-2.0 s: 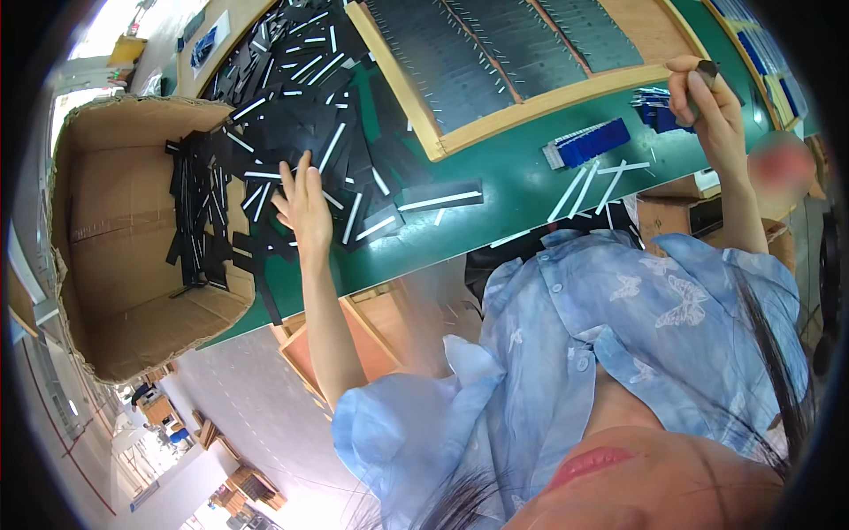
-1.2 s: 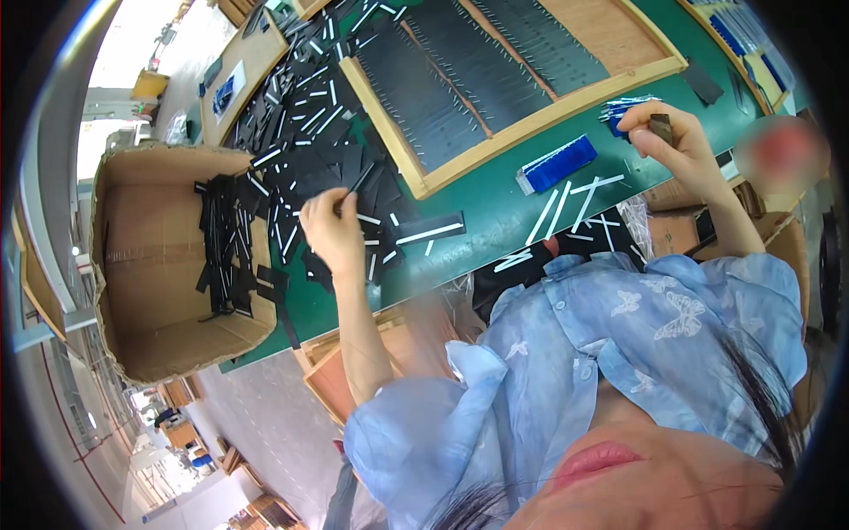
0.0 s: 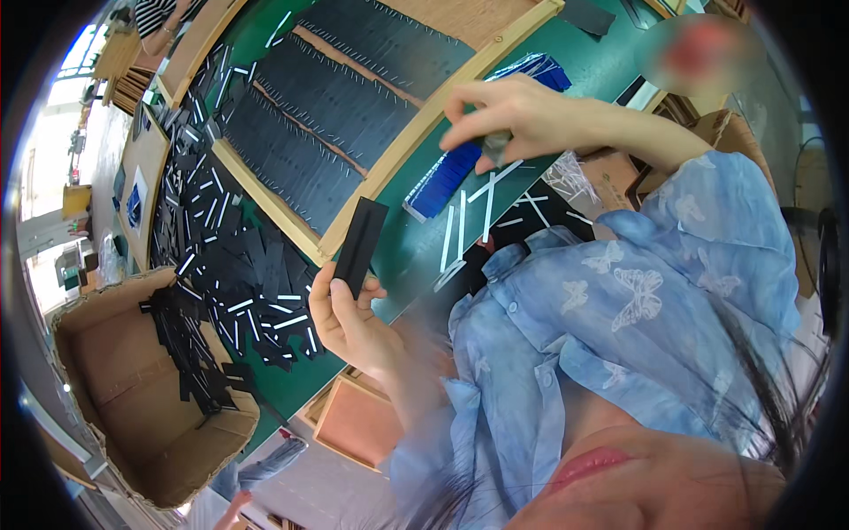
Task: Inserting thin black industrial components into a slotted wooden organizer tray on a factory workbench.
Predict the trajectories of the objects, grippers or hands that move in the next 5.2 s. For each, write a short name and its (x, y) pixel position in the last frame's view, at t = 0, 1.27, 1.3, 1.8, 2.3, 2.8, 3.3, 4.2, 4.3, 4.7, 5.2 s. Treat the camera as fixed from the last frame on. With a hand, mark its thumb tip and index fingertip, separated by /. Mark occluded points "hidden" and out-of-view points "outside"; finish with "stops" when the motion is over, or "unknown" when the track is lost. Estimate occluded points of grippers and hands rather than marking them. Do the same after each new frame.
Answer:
small tape-wrapped blade tool: (496, 143) (536, 186) (530, 195) (528, 186) (531, 185) (534, 187) (527, 186) (483, 134) (463, 141) (493, 135) (515, 72)
black adhesive backing strip: (359, 246) (379, 238) (388, 241) (410, 240) (419, 236) (422, 246) (433, 237) (470, 199) (459, 218) (449, 192) (440, 115)
blue solar cell strip: (444, 179) (436, 218) (429, 234) (443, 228) (445, 227) (447, 229) (449, 225) (455, 215) (448, 229) (440, 212) (431, 162)
left hand: (331, 284)/(329, 263) (315, 298)/(350, 253) (317, 296)/(355, 250) (336, 284)/(393, 229) (341, 283)/(394, 228) (342, 283)/(396, 229) (393, 250)/(400, 225) (402, 239)/(412, 218) (411, 237)/(418, 217) (393, 235)/(382, 229) (375, 206)/(382, 199)
right hand: (488, 170)/(466, 154) (498, 172)/(475, 175) (497, 184)/(475, 190) (504, 201)/(471, 188) (505, 199)/(475, 185) (507, 200)/(479, 182) (502, 202)/(473, 188) (475, 197)/(436, 140) (457, 205)/(437, 139) (472, 187)/(472, 167) (471, 119)/(467, 99)

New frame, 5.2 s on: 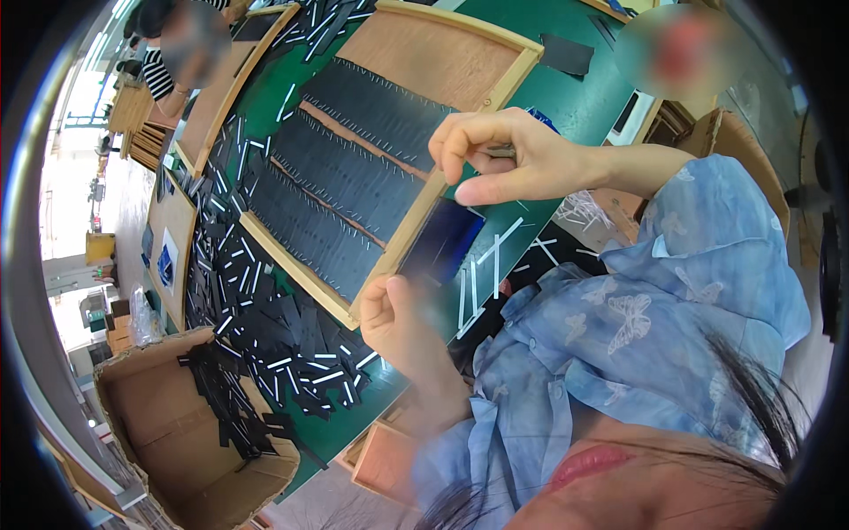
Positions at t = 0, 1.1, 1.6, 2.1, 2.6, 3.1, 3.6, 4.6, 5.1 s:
small tape-wrapped blade tool: (499, 151) hidden hidden hidden hidden (408, 250) (444, 256) (506, 225) (494, 204)
black adhesive backing strip: (426, 238) (360, 38) (357, 38) (359, 36) (351, 42) (332, 58) hidden hidden hidden
black adhesive backing strip: hidden hidden hidden hidden hidden (343, 367) (405, 307) (410, 305) (402, 323)
left hand: (393, 280)/(399, 273) (419, 333)/(379, 327) (426, 332)/(397, 318) (425, 328)/(398, 313) (393, 349)/(370, 354) (388, 353)/(305, 376) (404, 333)/(394, 312) (382, 334)/(384, 316) (371, 366)/(377, 335)
right hand: (465, 203)/(460, 182) (379, 41)/(363, 31) (375, 33)/(359, 28) (377, 29)/(360, 25) (374, 50)/(365, 44) (411, 294)/(395, 276) (438, 289)/(425, 256) (522, 306)/(512, 300) (491, 220)/(467, 213)

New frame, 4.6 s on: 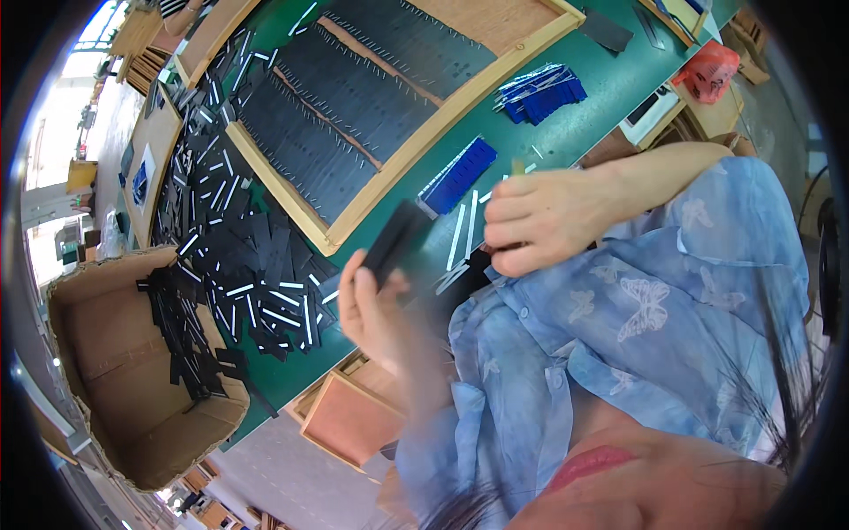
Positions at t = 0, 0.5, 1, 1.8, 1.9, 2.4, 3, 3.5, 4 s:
small tape-wrapped blade tool: (517, 168) (504, 147) (543, 179) (535, 183) (534, 187) (522, 183) (527, 189) (528, 190) (528, 198)
black adhesive backing strip: (394, 242) (383, 261) (385, 250) (435, 216) (435, 217) (435, 220) (438, 220) (439, 218) (435, 226)
blue solar cell strip: hidden (453, 182) (456, 207) (452, 227) (452, 228) (451, 229) (455, 226) (455, 225) (454, 232)
left hand: (359, 272)/(362, 252) (341, 307)/(352, 273) (328, 305)/(353, 264) (342, 281)/(402, 228) (348, 279)/(406, 227) (392, 248)/(407, 230) (390, 249)/(406, 228) (391, 243)/(409, 225) (388, 252)/(404, 230)
right hand: (522, 259)/(512, 250) (498, 164)/(474, 150) (512, 172)/(493, 174) (509, 204)/(479, 183) (508, 204)/(479, 186) (501, 221)/(473, 200) (506, 226)/(477, 202) (508, 228)/(478, 201) (508, 237)/(476, 210)

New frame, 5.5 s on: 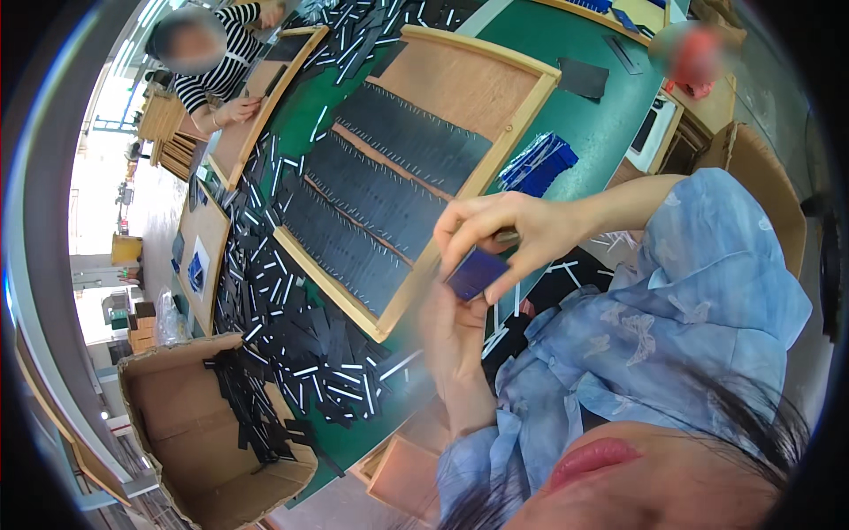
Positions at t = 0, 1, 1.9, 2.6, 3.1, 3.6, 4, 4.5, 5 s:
small tape-wrapped blade tool: (503, 240) hidden hidden hidden hidden (495, 44) (485, 146) (474, 307) (512, 249)
black adhesive backing strip: (460, 265) (392, 60) (392, 60) (394, 64) (389, 68) (381, 75) hidden hidden hidden
black adhesive backing strip: hidden hidden hidden hidden hidden (364, 395) (381, 378) (468, 342) (448, 333)
left hand: (432, 285)/(441, 259) (442, 354)/(419, 342) (442, 355)/(418, 341) (448, 356)/(421, 341) (377, 380)/(357, 384) (374, 414)/(357, 415) (382, 405)/(363, 397) (455, 353)/(443, 327) (419, 351)/(424, 324)
right hand: (488, 285)/(452, 266) (413, 54)/(395, 49) (410, 57)/(394, 51) (409, 54)/(395, 49) (454, 53)/(457, 42) (484, 64)/(482, 59) (469, 182)/(473, 179) (473, 340)/(463, 326) (502, 342)/(490, 336)

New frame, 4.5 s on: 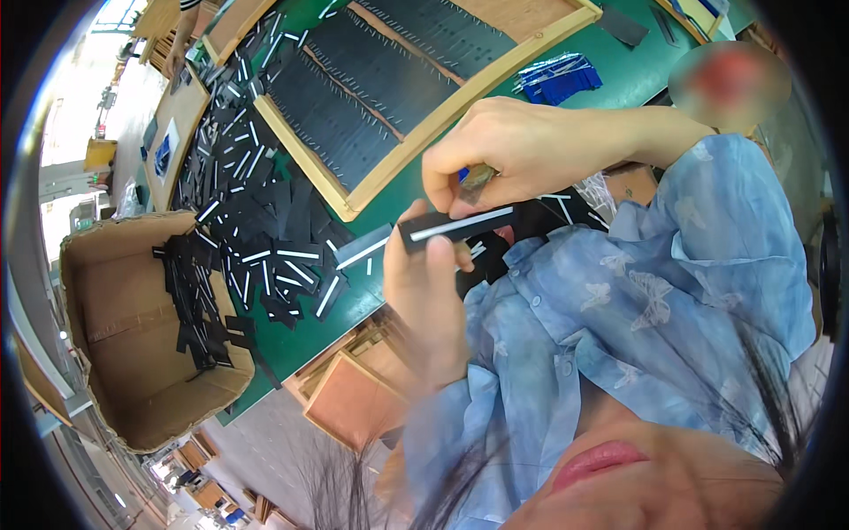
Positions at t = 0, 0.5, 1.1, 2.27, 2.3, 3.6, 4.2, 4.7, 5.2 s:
small tape-wrapped blade tool: (476, 179) (533, 125) (531, 126) (577, 176) (576, 177) (551, 155) (526, 117) (539, 120) hidden
black adhesive backing strip: (458, 225) (434, 211) (396, 229) (460, 189) (461, 190) (471, 187) (476, 183) (475, 143) outside
blue solar cell strip: hidden hidden (477, 156) (482, 209) (484, 210) (483, 195) (484, 193) (486, 152) hidden
left hand: (438, 237)/(427, 208) (394, 230)/(404, 203) (359, 268)/(362, 240) (369, 242)/(419, 200) (369, 241)/(418, 200) (424, 212)/(438, 198) (428, 217)/(435, 204) (430, 173)/(442, 157) (420, 236)/(384, 224)
right hand: (467, 218)/(458, 199) (499, 232)/(488, 217) (520, 147)/(503, 127) (541, 187)/(517, 169) (543, 189)/(520, 174) (530, 190)/(509, 166) (499, 158)/(505, 124) (520, 179)/(478, 135) outside

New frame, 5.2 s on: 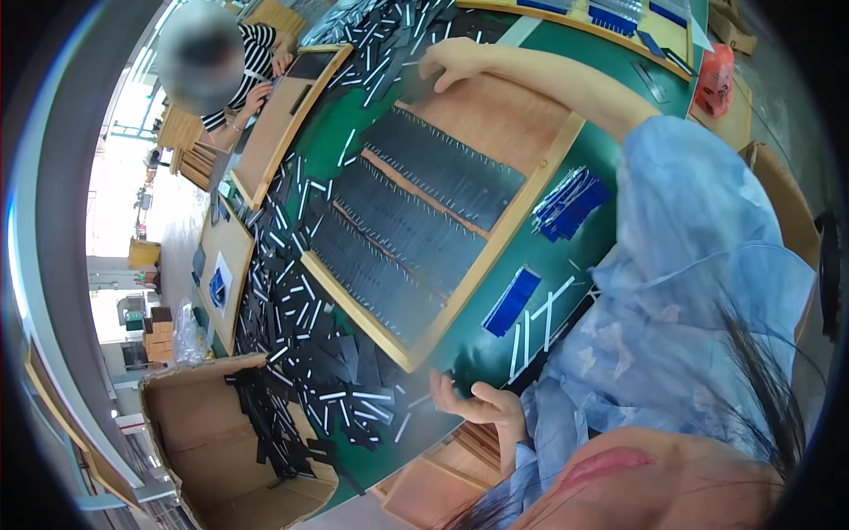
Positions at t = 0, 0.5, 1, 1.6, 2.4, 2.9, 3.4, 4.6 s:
small tape-wrapped blade tool: hidden hidden hidden hidden hidden hidden (438, 364) (525, 299)
black adhesive backing strip: hidden hidden hidden hidden (401, 369) (391, 354) (436, 390) (477, 370)
left hand: (472, 382)/(440, 374) (480, 381)/(453, 375) (477, 380)/(451, 374) (486, 360)/(475, 352) (414, 376)/(395, 380) (396, 390)/(389, 382) (428, 392)/(416, 368) (439, 399)/(441, 372)
right hand: (440, 87)/(425, 73) (433, 87)/(416, 79) (430, 85)/(415, 77) (434, 89)/(429, 88) (414, 384)/(400, 356) (400, 355)/(398, 336) (454, 397)/(431, 373) (512, 334)/(507, 322)

